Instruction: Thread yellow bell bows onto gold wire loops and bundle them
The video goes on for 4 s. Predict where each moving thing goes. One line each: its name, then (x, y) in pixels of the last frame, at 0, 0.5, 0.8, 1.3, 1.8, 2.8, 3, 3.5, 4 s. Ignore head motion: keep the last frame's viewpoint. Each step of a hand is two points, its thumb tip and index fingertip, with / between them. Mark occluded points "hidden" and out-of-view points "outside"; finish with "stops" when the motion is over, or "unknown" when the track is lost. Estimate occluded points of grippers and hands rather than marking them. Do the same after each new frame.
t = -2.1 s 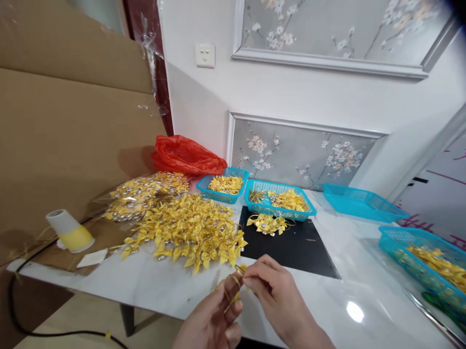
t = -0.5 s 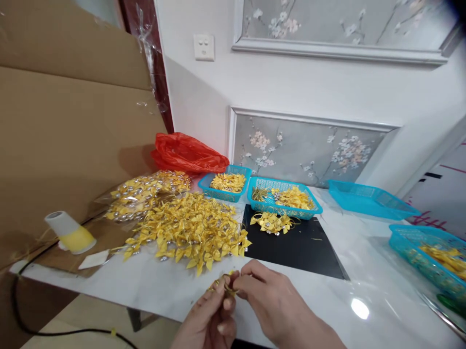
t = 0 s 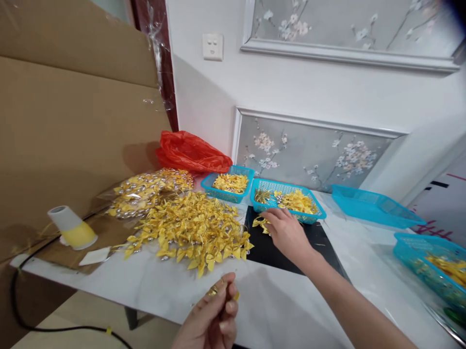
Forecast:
yellow bell bow with gold loop: hidden hidden hidden hidden (241, 255) (242, 255) (232, 267) hidden hidden
right hand: (265, 224)/(260, 218) (271, 231)/(270, 226) (250, 237)/(250, 237) (241, 241)/(241, 246) (246, 277)/(236, 286) (241, 249)/(246, 256) (243, 262)/(240, 272) (242, 288)/(232, 292) (245, 230)/(237, 231)

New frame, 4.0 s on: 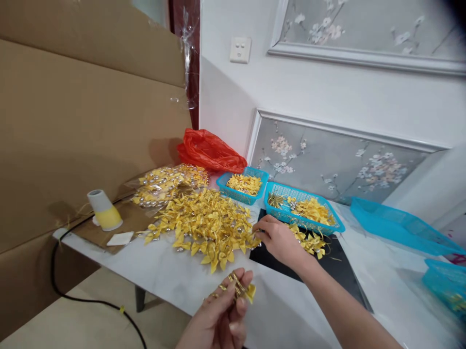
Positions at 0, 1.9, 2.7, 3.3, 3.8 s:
bundle of yellow bell bows on gold loops: (239, 287) (247, 294) (247, 285) (247, 280) (241, 284)
yellow bell bow with gold loop: hidden (262, 243) (275, 241) (262, 262) (252, 267)
right hand: (261, 230)/(252, 230) (258, 281)/(240, 270) (269, 234)/(268, 236) (264, 249)/(266, 262) (261, 288)/(237, 287)

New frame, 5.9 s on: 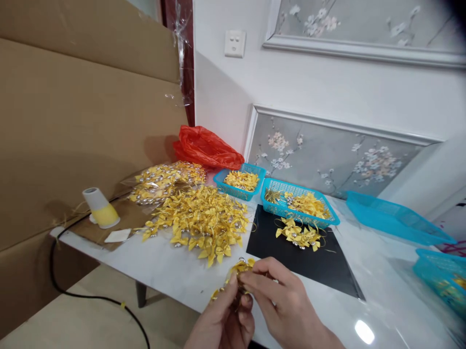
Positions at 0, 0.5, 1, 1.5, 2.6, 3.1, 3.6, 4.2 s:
bundle of yellow bell bows on gold loops: (236, 275) (239, 276) (236, 275) (232, 273) (243, 280) (239, 280) (236, 281) (243, 282)
yellow bell bow with gold loop: hidden hidden (257, 226) (251, 255) hidden hidden hidden hidden
yellow bell bow with gold loop: hidden hidden hidden hidden (237, 240) (247, 240) (248, 266) hidden
right hand: (254, 283)/(236, 285) (257, 228)/(256, 227) (254, 224)/(256, 219) (259, 247)/(253, 251) (246, 232)/(243, 232) (244, 234)/(248, 241) (257, 277)/(241, 283) (237, 237)/(232, 236)

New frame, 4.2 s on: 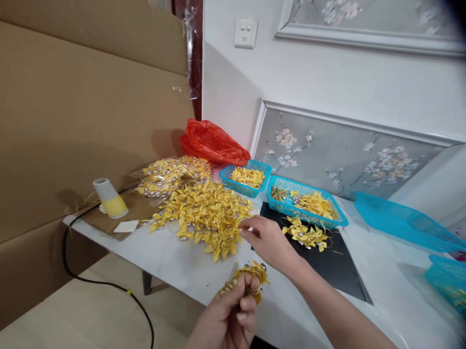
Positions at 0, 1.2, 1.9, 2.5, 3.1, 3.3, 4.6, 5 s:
bundle of yellow bell bows on gold loops: (249, 277) (239, 275) (247, 274) (246, 269) (251, 278) (251, 282) (242, 272) (236, 273)
yellow bell bow with gold loop: hidden (241, 245) (241, 244) (257, 259) hidden hidden hidden hidden
yellow bell bow with gold loop: hidden (213, 252) (213, 252) (213, 252) (213, 252) (212, 251) (250, 260) hidden
right hand: (243, 232)/(238, 231) (259, 285)/(249, 297) (241, 237)/(242, 245) (260, 276)/(245, 275) (242, 236)/(236, 242) (218, 240)/(220, 242) (263, 280)/(246, 299) (252, 226)/(249, 227)

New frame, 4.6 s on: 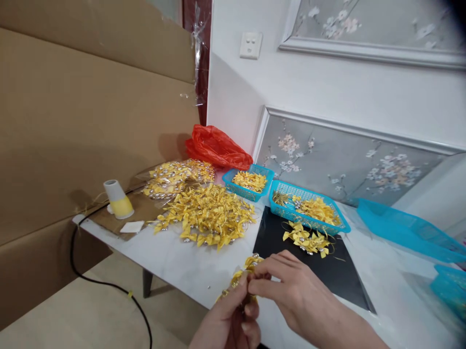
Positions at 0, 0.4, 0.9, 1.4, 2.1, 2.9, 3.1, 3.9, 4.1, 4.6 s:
bundle of yellow bell bows on gold loops: (245, 273) (239, 275) (244, 284) (246, 286) (246, 280) (247, 277) (250, 276) (248, 285) (246, 283) (242, 278)
yellow bell bow with gold loop: hidden hidden (242, 231) (242, 271) hidden hidden hidden hidden hidden hidden
yellow bell bow with gold loop: hidden hidden hidden hidden (241, 232) (255, 257) hidden hidden hidden hidden
yellow bell bow with gold loop: hidden hidden hidden hidden hidden hidden hidden (229, 241) (229, 242) (244, 253)
left hand: (245, 275)/(250, 277) (245, 277)/(246, 281) (253, 287)/(257, 304) (251, 286)/(254, 297) (242, 282)/(244, 283) (247, 279)/(253, 275) (251, 281)/(257, 278) (246, 283)/(250, 288) (247, 282)/(248, 284) (243, 278)/(250, 276)
right hand: (265, 282)/(249, 300) (255, 229)/(251, 230) (243, 225)/(244, 222) (246, 262)/(246, 268) (242, 224)/(243, 222) (265, 260)/(263, 273) (268, 282)/(265, 292) (234, 227)/(236, 225) (230, 229)/(232, 226) (249, 245)/(248, 252)

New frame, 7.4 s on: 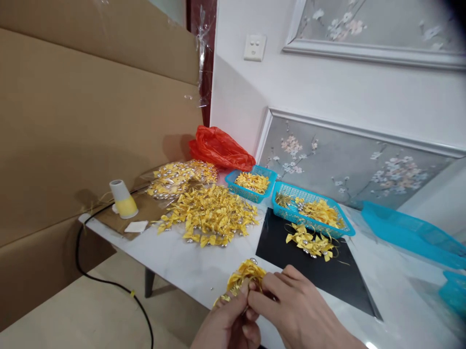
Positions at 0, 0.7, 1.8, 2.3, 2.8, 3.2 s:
yellow bell bow with gold loop: hidden (244, 229) (256, 264) hidden hidden hidden
yellow bell bow with gold loop: hidden hidden hidden hidden (241, 223) (255, 235)
left hand: (250, 286)/(252, 284) (231, 273)/(241, 282) (250, 277)/(254, 278) (249, 280)/(252, 283) (235, 284)/(242, 287) (241, 280)/(246, 280)
right hand: (257, 303)/(256, 311) (250, 225)/(252, 222) (263, 280)/(257, 301) (260, 238)/(256, 245) (242, 224)/(245, 219) (256, 226)/(258, 231)

